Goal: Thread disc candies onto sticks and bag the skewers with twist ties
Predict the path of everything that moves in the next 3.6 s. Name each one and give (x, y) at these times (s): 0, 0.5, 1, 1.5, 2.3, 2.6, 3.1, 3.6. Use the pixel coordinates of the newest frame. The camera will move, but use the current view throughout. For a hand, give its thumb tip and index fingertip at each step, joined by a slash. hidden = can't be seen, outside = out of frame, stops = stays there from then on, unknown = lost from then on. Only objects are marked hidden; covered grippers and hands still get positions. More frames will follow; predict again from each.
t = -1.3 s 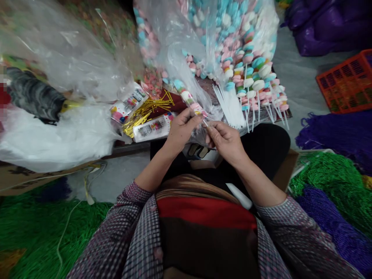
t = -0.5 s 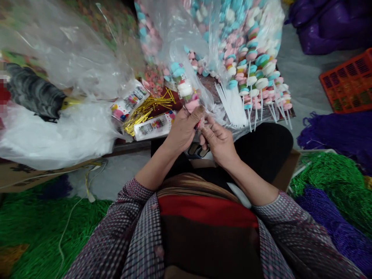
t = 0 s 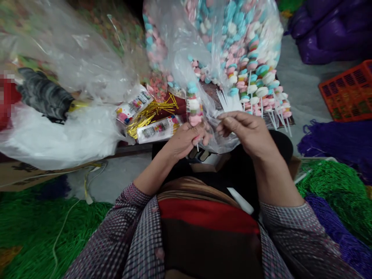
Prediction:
bagged candy skewer: (194, 105) (217, 113) (210, 110) (134, 90) (176, 96) (181, 94) (203, 105) (192, 95)
gold twist tie: hidden hidden hidden (168, 110) (176, 115) (180, 116) (189, 127) (184, 116)
left hand: (214, 116)/(206, 131) (213, 133)/(202, 137) (205, 128)/(197, 134) (141, 102)/(149, 116) (178, 111)/(172, 124) (176, 105)/(176, 122) (190, 123)/(183, 139) (185, 111)/(184, 123)
right hand: (219, 121)/(214, 122) (202, 115)/(208, 115) (193, 111)/(201, 112) (171, 115)/(173, 114) (176, 116)/(180, 122) (181, 116)/(185, 122) (188, 129)/(188, 127) (184, 115)/(188, 122)

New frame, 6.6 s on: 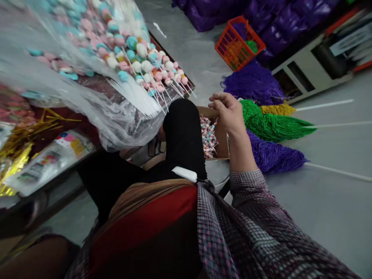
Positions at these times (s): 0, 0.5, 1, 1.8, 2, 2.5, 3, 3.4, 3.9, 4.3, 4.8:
clear printed candy sleeve: (49, 160) (49, 160) (49, 160) (67, 142) (80, 136) (94, 132) (102, 131) (93, 128) (61, 131) (67, 136) hidden
pastel disc candy skewer: hidden hidden hidden hidden hidden hidden hidden hidden (139, 70) (102, 106) (115, 112)
right hand: (213, 101)/(212, 96) (142, 75)/(145, 81) (82, 119)/(97, 120) (35, 134)/(73, 146) (52, 133)/(80, 136) (77, 120)/(120, 131) (78, 113)/(126, 129) (127, 68)/(135, 63) (131, 63)/(132, 72) (127, 98)/(139, 104) (144, 101)/(153, 104)

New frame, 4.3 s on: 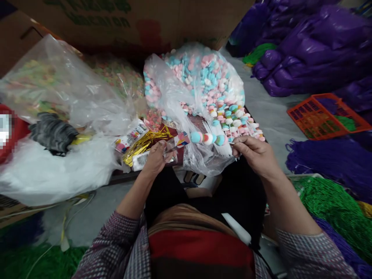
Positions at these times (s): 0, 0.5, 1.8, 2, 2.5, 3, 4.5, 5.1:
clear printed candy sleeve: (174, 144) hidden (191, 156) (194, 159) (192, 142) (177, 130) stops
pastel disc candy skewer: (208, 139) (208, 143) (216, 154) (212, 159) (193, 141) (177, 129) stops
right hand: (233, 143)/(231, 147) (240, 147)/(240, 150) (246, 157)/(246, 162) (239, 159)/(242, 161) (222, 156)/(220, 165) (203, 154)/(200, 157) (198, 154)/(196, 161) (194, 159)/(194, 168)

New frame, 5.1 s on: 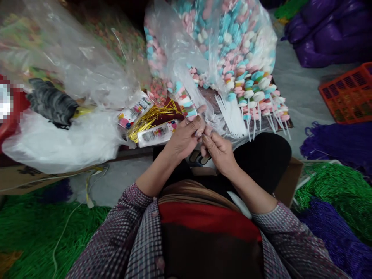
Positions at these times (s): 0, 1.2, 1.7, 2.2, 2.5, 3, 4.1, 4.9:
clear printed candy sleeve: (185, 102) (218, 117) (133, 101) (137, 100) (148, 98) (171, 97) hidden (182, 101)
pastel disc candy skewer: (185, 102) (218, 117) (133, 101) (137, 100) (148, 98) (171, 97) hidden (182, 101)
gold twist tie: hidden hidden hidden (172, 104) (168, 97) (172, 114) (178, 118) (180, 121)
left hand: (206, 108)/(207, 103) (210, 135)/(207, 146) (140, 114)/(149, 122) (140, 111)/(150, 124) (150, 109)/(156, 121) (170, 110)/(171, 119) unknown
right hand: (204, 137)/(202, 146) (209, 124)/(209, 116) (172, 113)/(170, 114) (171, 110)/(170, 115) (173, 104)/(174, 111) (174, 116)/(175, 121) (178, 115)/(181, 121) (180, 119)/(181, 122)

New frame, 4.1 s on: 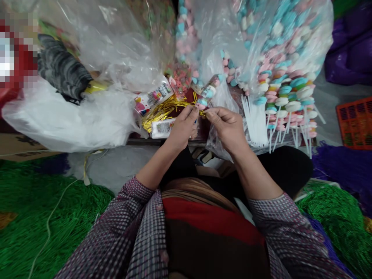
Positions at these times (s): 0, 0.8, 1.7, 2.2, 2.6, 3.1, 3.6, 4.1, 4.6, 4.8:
clear printed candy sleeve: hidden (212, 94) (214, 97) (204, 94) (193, 91) (206, 95) (203, 89) (208, 85) (222, 114) (210, 122)
pastel disc candy skewer: hidden (212, 94) (214, 97) (204, 94) (193, 91) (206, 95) (203, 89) (208, 85) (222, 114) (210, 122)
gold twist tie: (203, 113) (206, 117) (211, 117) (205, 112) (225, 91) (194, 113) (198, 110) (197, 113) hidden hidden
right hand: (206, 110)/(204, 117) (209, 115)/(205, 119) (215, 112)/(211, 118) (216, 109)/(211, 115) (237, 91)/(227, 98) (202, 118)/(194, 111) (200, 111)/(197, 109) (195, 109)/(198, 115) (201, 122)/(205, 122) (210, 110)/(209, 114)

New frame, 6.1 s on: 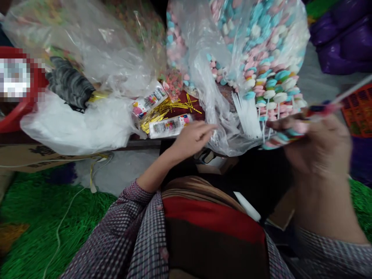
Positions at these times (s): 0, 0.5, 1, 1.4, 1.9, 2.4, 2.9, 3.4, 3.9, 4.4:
clear printed candy sleeve: (170, 126) (177, 118) (176, 116) (203, 117) (201, 129) (210, 125) (214, 115) (203, 104) (200, 110) (201, 117)
pastel disc candy skewer: hidden hidden hidden hidden hidden hidden hidden (290, 87) (281, 86) (245, 117)
left hand: (209, 132)/(216, 134) (176, 118)/(172, 114) (170, 112)/(169, 112) (202, 111)/(200, 109) (203, 123)/(195, 129) (203, 128)/(195, 134) (205, 106)/(194, 121) (193, 100)/(189, 115) (191, 104)/(187, 121) (186, 113)/(188, 121)
right hand: (294, 120)/(299, 126) (353, 197)/(347, 196) (340, 147)/(336, 141) (214, 120)/(213, 108) (206, 118)/(208, 121) (218, 111)/(219, 126) (227, 104)/(224, 119) (299, 95)/(290, 102) (299, 104)/(294, 109) (284, 123)/(276, 124)

